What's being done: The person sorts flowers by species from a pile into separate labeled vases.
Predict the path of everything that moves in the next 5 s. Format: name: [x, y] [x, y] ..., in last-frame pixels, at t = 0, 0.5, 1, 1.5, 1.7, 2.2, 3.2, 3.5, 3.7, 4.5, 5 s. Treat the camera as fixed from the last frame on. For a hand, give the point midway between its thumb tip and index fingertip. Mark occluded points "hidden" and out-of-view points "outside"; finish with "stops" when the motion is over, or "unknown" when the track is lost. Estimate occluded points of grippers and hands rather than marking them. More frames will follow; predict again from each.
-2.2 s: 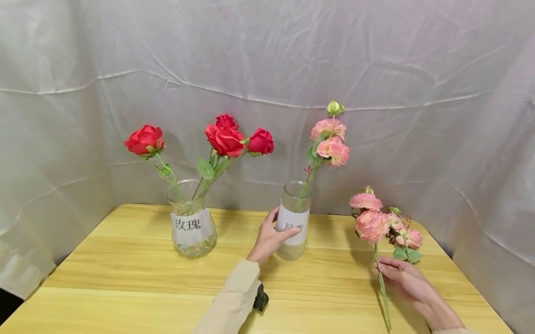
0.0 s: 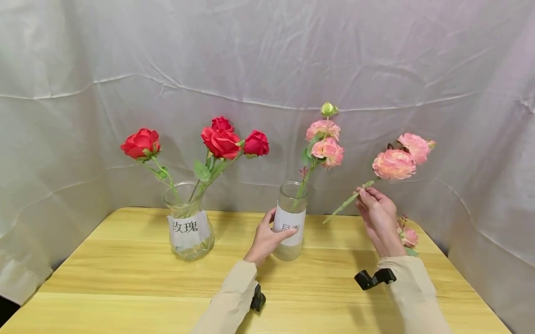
pink rose sprig with large blooms and pink bud: [390, 168] [390, 153] [388, 147] [377, 153] [373, 158] [351, 163] [327, 171] [308, 192] [304, 193] stops
right hand: [362, 188] [357, 174] [352, 165] [340, 169] [335, 173] [319, 181] [308, 189] [315, 202] [316, 206] [343, 210] [366, 220]

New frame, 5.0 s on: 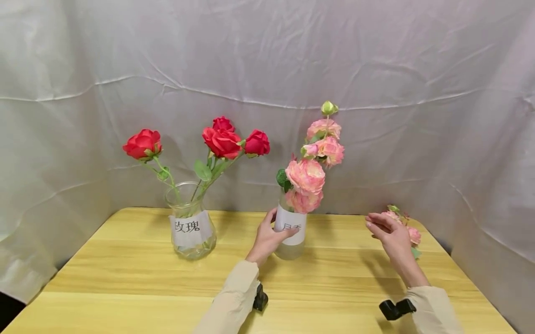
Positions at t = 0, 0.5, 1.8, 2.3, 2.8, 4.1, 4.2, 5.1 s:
pink rose sprig with green leaves and bud: [413, 238] [413, 238] [403, 238] hidden hidden [422, 201] [422, 199] [428, 172]
right hand: [367, 218] [397, 231] [410, 271] unknown

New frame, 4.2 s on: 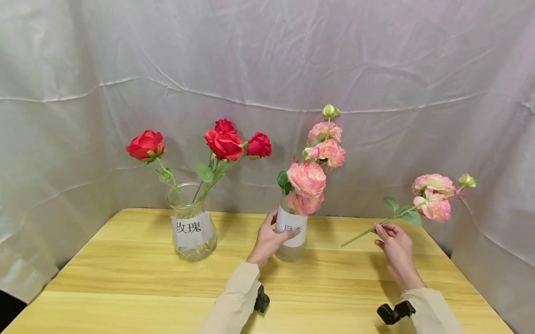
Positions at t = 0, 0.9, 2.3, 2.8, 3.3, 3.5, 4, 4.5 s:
pink rose sprig with green leaves and bud: [422, 202] [428, 175] [381, 150] [364, 144] [352, 144] [356, 165] stops
right hand: [378, 225] [373, 189] [334, 178] [326, 179] [322, 184] [321, 189] [330, 207] [340, 215]

